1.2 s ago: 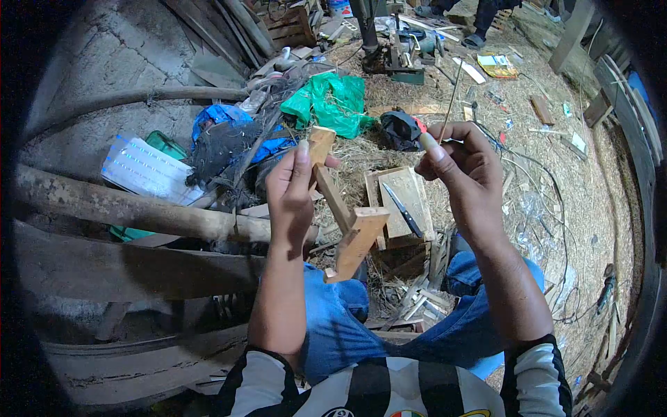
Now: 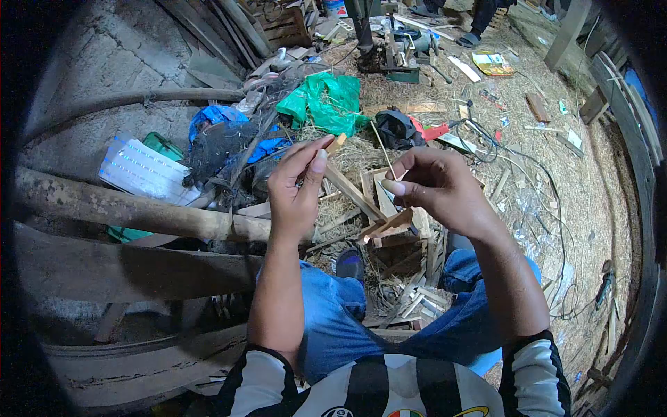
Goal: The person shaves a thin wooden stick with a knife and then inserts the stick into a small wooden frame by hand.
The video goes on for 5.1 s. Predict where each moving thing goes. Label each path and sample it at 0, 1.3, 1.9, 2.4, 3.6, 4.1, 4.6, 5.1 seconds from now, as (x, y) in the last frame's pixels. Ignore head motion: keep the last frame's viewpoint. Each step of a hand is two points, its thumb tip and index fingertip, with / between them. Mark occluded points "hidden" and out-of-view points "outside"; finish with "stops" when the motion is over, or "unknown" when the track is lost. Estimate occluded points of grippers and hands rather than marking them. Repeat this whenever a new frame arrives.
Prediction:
small H-shaped wooden frame: (352, 194) (367, 216) (373, 220) (373, 220) (374, 218) (373, 217) (379, 218) (383, 220)
thin wooden stick: (386, 155) (382, 172) stops
left hand: (323, 156)/(326, 139) (345, 162)/(349, 148) (353, 165)/(353, 151) (353, 164)/(354, 149) (350, 164)/(353, 151) (350, 162)/(352, 150) (354, 164)/(355, 150) (359, 169)/(363, 152)

